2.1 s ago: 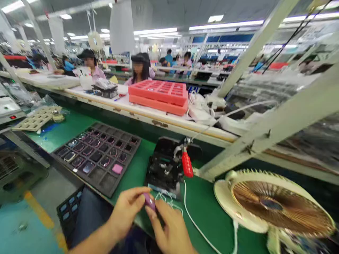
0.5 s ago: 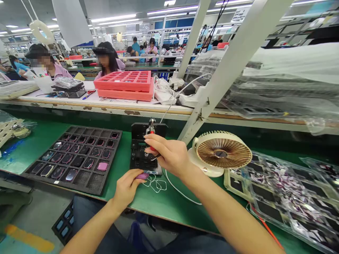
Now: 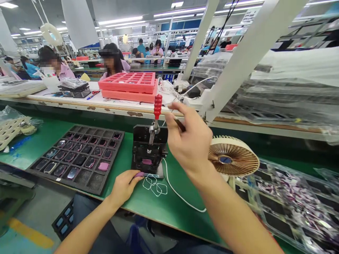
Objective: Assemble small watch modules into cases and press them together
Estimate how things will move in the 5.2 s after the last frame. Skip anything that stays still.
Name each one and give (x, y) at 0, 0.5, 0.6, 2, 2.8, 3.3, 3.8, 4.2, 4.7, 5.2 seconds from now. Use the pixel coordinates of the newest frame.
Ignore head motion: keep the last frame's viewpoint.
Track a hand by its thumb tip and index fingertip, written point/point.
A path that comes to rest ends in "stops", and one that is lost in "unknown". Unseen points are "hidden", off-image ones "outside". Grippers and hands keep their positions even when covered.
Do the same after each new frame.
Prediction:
purple watch case: (139, 174) (129, 178) (131, 174) hidden hidden hidden hidden hidden hidden hidden
purple watch case: (147, 162) (148, 163) (147, 162) (95, 180) stops
purple watch module with yellow battery: (90, 163) (90, 163) (90, 163) (90, 163) (90, 161) (90, 160) (110, 180) (127, 193) (128, 190) (133, 184)
black tweezers: (180, 124) hidden hidden (160, 125) (181, 170) (171, 185) (161, 201) (154, 212) (156, 221) (178, 204)
red press lever handle: (158, 105) (158, 105) (158, 105) (158, 104) (156, 145) stops
left hand: (141, 178)/(143, 174) (129, 179)/(131, 176) (132, 176)/(133, 173) (155, 175)/(151, 161) (90, 162)/(92, 159) (98, 161)/(96, 157) (112, 175)/(114, 170) (132, 191)/(135, 183) (135, 191)/(136, 181) (137, 185)/(136, 176)
right hand: (169, 122)/(168, 114) (149, 164)/(146, 160) (149, 164)/(146, 161) (137, 117)/(138, 114) (164, 157)/(162, 152) unknown

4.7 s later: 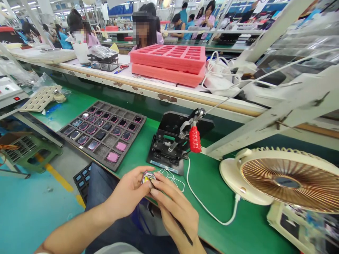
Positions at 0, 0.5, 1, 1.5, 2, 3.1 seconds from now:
purple watch module with yellow battery: (148, 179) (160, 174) (165, 178) (164, 178) (165, 178) (176, 189)
black tweezers: (176, 221) (204, 211) (205, 205) (208, 210) (209, 210) (184, 203)
left hand: (156, 182)/(156, 171) (157, 176)/(156, 165) (159, 183)/(159, 168) (156, 195)/(157, 168) (155, 192)/(158, 168) (164, 193)/(167, 178)
right hand: (158, 198)/(152, 192) (183, 192)/(185, 189) (185, 188)/(185, 186) (186, 191)/(186, 188) (187, 191)/(186, 189) (169, 190)/(166, 182)

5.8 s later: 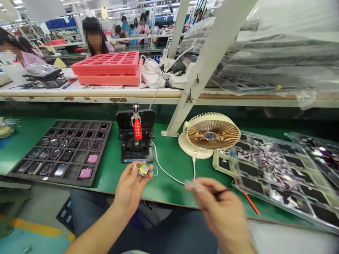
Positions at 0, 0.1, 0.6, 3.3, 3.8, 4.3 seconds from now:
purple watch module with yellow battery: (144, 169) (145, 168) (134, 170) hidden hidden (129, 192)
black tweezers: (220, 193) (180, 184) (159, 179) hidden hidden hidden
left hand: (136, 164)/(140, 164) (137, 165)/(139, 163) (134, 177)/(126, 164) unknown
right hand: (185, 183)/(182, 184) (167, 180)/(163, 182) (146, 175)/(145, 181) unknown

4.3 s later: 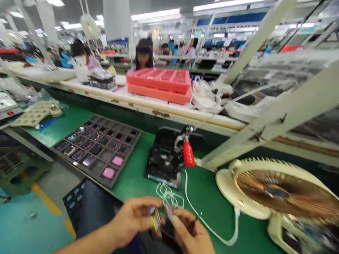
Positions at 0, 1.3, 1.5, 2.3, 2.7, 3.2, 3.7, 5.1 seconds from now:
purple watch case: hidden hidden hidden hidden hidden hidden (165, 167) (146, 189)
purple watch module with yellow battery: (155, 218) (160, 206) (159, 203) (162, 200) (164, 203) (157, 191) (160, 181) hidden
black tweezers: hidden (177, 249) (170, 246) (174, 225) (183, 205) (218, 209) (242, 149) hidden
purple watch back cover: hidden (161, 206) (159, 203) (163, 198) (164, 202) (157, 190) (160, 180) hidden
left hand: (155, 224)/(159, 205) (159, 219)/(160, 194) (159, 216)/(158, 192) (162, 201)/(160, 187) (157, 198)/(169, 200) (157, 190)/(162, 189) (157, 183)/(162, 182) (168, 175)/(168, 169)

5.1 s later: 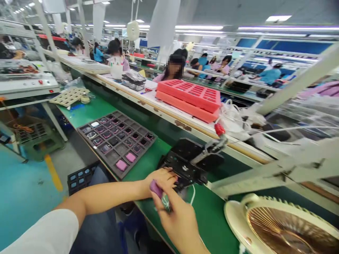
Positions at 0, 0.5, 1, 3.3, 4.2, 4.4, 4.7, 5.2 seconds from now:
purple watch case: (156, 188) (122, 147) stops
watch module with yellow battery: (105, 148) hidden hidden (159, 195) (160, 196) (161, 196) (161, 194) (154, 188)
black tweezers: hidden hidden (231, 124) (201, 240) (183, 246) (181, 245) (188, 241) (203, 238)
red press lever handle: (219, 130) (219, 130) (227, 125) (208, 168) stops
left hand: (176, 185)/(177, 179) (179, 181)/(180, 178) (176, 189)/(181, 179) (166, 193)/(168, 193) (165, 199)/(169, 189) (168, 197)/(168, 189) (164, 190)/(166, 188) (158, 187)/(159, 182)
right hand: (156, 192)/(153, 179) (128, 152)/(126, 151) (219, 118)/(219, 122) (185, 222)/(183, 218) (165, 213)/(165, 205) (165, 214)/(165, 207) (172, 214)/(175, 209) (191, 214)/(185, 209)

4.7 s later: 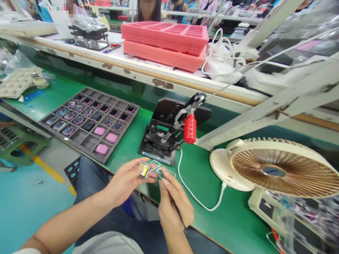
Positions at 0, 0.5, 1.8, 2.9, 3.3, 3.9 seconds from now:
watch module with yellow battery: (144, 169) (138, 164) (148, 186) (144, 168) (142, 161) (138, 158)
black tweezers: (175, 205) (191, 195) outside hidden hidden (157, 180)
left hand: (146, 165)/(150, 160) (142, 162)/(144, 156) (146, 180)/(149, 176) unknown
right hand: (160, 183)/(160, 180) (178, 177)/(172, 174) outside unknown

